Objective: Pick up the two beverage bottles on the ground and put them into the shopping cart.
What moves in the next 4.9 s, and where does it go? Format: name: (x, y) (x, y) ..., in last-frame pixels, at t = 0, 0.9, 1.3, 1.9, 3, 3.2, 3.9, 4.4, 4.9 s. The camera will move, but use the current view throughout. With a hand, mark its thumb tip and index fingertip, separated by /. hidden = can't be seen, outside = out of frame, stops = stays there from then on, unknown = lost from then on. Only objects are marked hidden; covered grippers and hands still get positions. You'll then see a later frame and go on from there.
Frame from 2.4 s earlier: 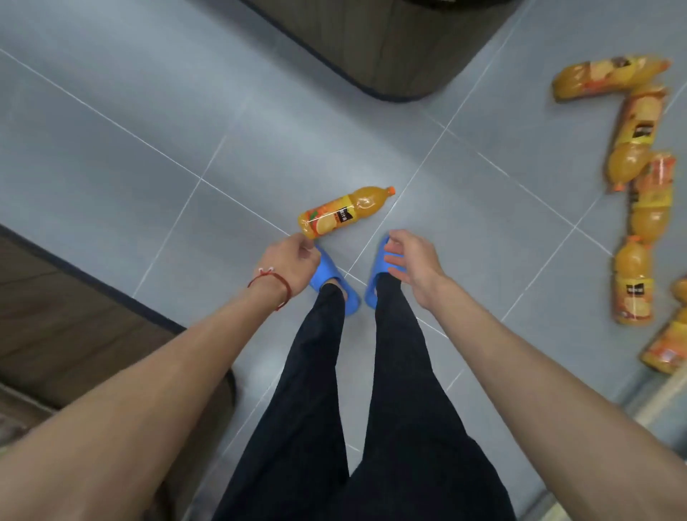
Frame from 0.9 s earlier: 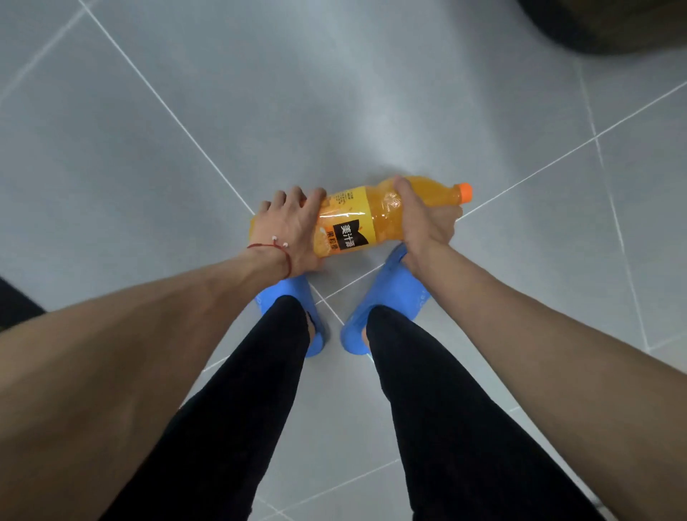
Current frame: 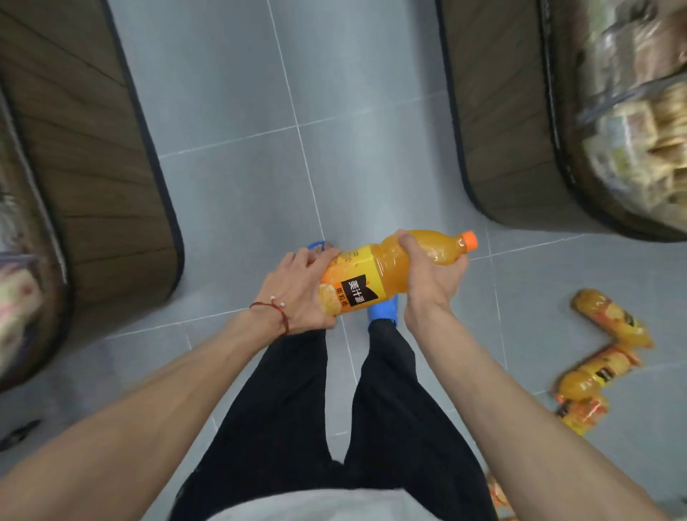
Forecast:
orange juice bottle: (376, 273) (304, 467) outside outside outside outside outside outside outside
left hand: (338, 323)/(338, 252) outside/(249, 511) outside outside outside outside outside outside outside
right hand: (398, 230)/(447, 238) (258, 481)/(315, 368) outside outside outside outside outside outside outside

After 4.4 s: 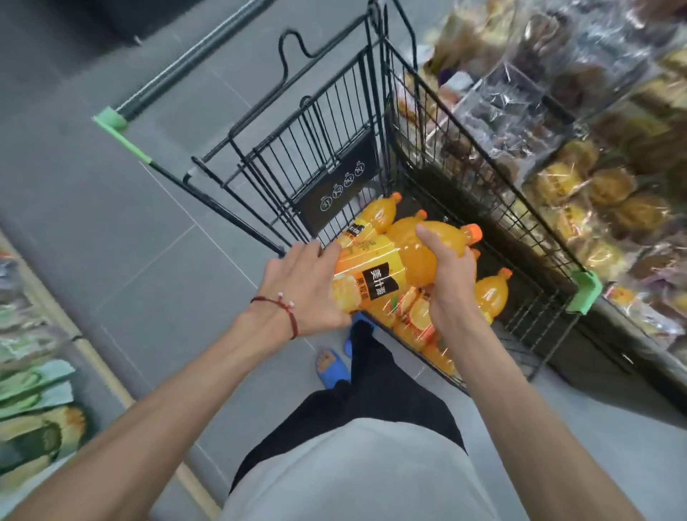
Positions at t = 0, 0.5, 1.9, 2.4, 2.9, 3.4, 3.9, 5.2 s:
orange juice bottle: (389, 266) (406, 213) (379, 242) (378, 228) (376, 242) (376, 242) hidden hidden
left hand: (354, 319)/(337, 254) (389, 247)/(369, 199) (372, 262)/(351, 239) (369, 243)/(366, 231) (442, 339)/(452, 334) outside outside outside
right hand: (414, 224)/(444, 236) (427, 171)/(448, 184) (384, 200)/(415, 201) (409, 244)/(414, 242) (467, 391)/(475, 387) outside outside outside

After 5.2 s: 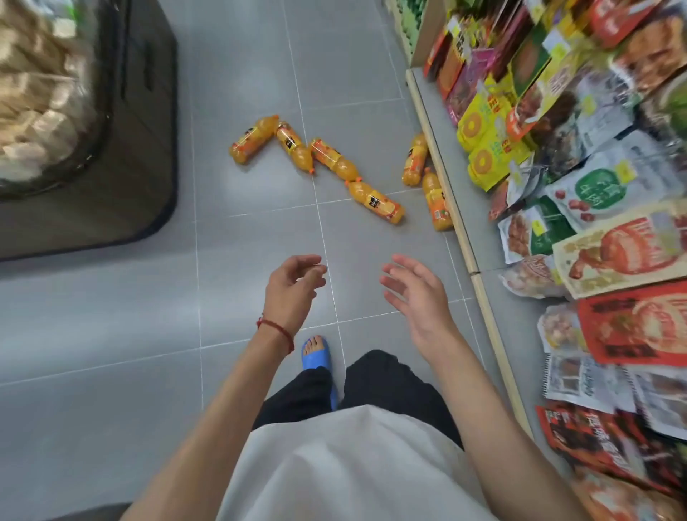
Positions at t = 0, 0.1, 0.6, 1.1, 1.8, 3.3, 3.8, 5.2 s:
orange juice bottle: (375, 201) (375, 201) (375, 201) (375, 201) (375, 201) (378, 173) (377, 116) (351, 133)
left hand: (319, 271)/(322, 262) (321, 236)/(325, 228) (364, 119)/(364, 120) (367, 95)/(366, 100) (362, 165)/(360, 169) (370, 144)/(356, 157) (360, 84)/(348, 97) (308, 132)/(299, 176)
right hand: (391, 268)/(390, 259) (393, 238)/(392, 230) (413, 125)/(412, 122) (406, 100)/(405, 99) (386, 174)/(389, 176) (377, 167)/(384, 172) (374, 103)/(380, 114) (382, 123)/(337, 128)

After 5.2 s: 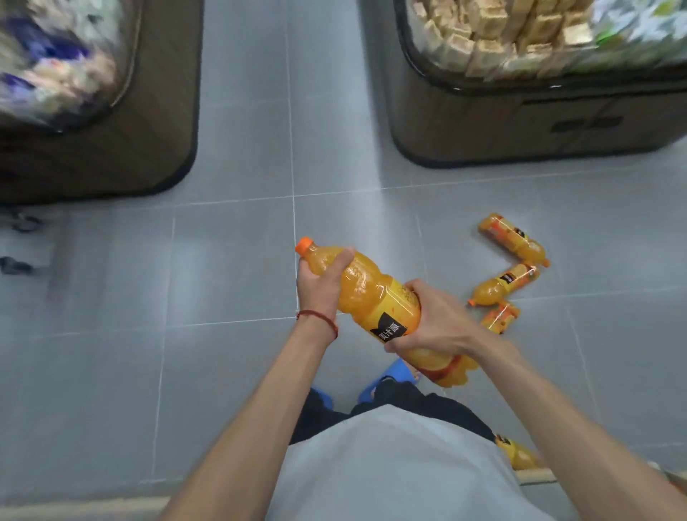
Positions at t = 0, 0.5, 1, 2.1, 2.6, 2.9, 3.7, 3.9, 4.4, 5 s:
orange juice bottle: (384, 309) (127, 333) outside outside outside outside outside outside outside outside
left hand: (355, 249)/(327, 246) (67, 290)/(70, 290) outside outside outside outside outside outside outside outside
right hand: (382, 347)/(397, 295) (148, 368)/(165, 306) outside outside outside outside outside outside outside outside

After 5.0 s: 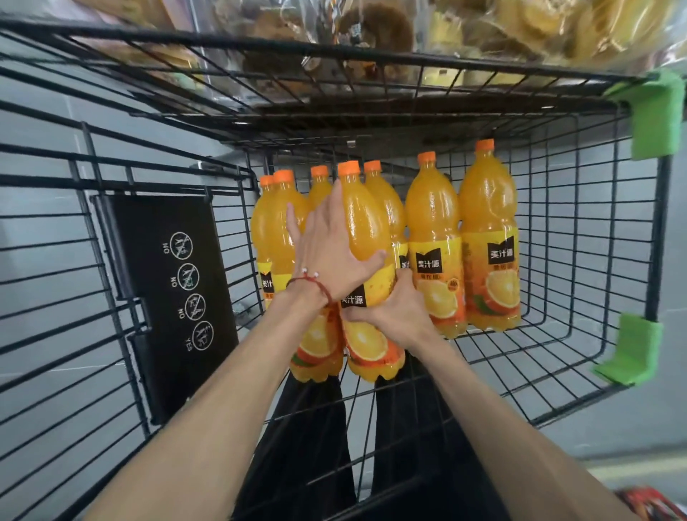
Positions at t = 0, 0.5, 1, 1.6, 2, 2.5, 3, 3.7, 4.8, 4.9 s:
orange juice bottle: (364, 273) (362, 272) (361, 278) (368, 296) (368, 296) (368, 296) hidden hidden hidden hidden
left hand: (388, 248)/(336, 179) (379, 247)/(338, 184) (368, 252)/(336, 200) (399, 326)/(371, 270) outside/(570, 462) outside outside outside outside outside
right hand: (340, 313)/(386, 275) (332, 311)/(385, 276) (330, 311)/(392, 275) (442, 385)/(454, 342) outside outside outside outside outside outside

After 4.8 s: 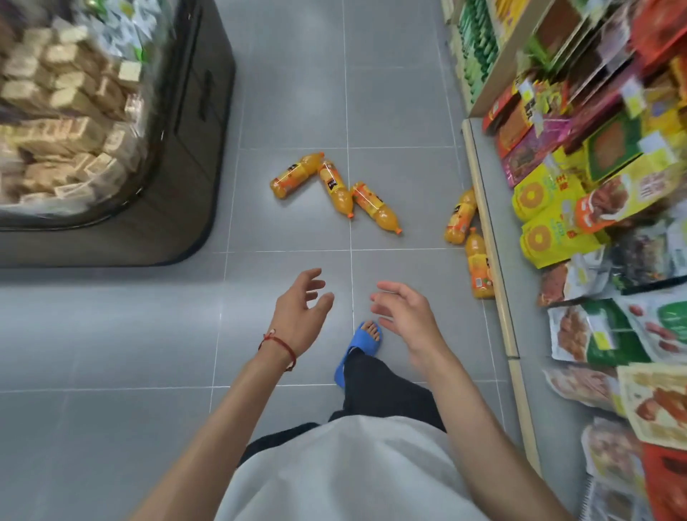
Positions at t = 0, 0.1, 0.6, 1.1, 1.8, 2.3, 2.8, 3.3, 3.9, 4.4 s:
orange juice bottle: (376, 207) (376, 207) (376, 207) (376, 207) (376, 207) (375, 209) (379, 205) (392, 180) (392, 159) (382, 206)
left hand: (328, 293)/(321, 271) (335, 256)/(328, 237) (364, 150)/(362, 142) (369, 142)/(371, 142) (363, 193)/(369, 187) (359, 202)/(376, 195) (361, 201)/(372, 191) (372, 175)/(382, 164) (363, 146)/(386, 138) (350, 176)/(389, 178)
right hand: (377, 297)/(374, 286) (379, 257)/(377, 249) (404, 153)/(403, 152) (401, 148)/(402, 149) (391, 205)/(386, 213) (394, 209)/(388, 218) (398, 199)/(396, 214) (418, 171)/(416, 191) (428, 154)/(429, 184) (418, 221)/(411, 262)

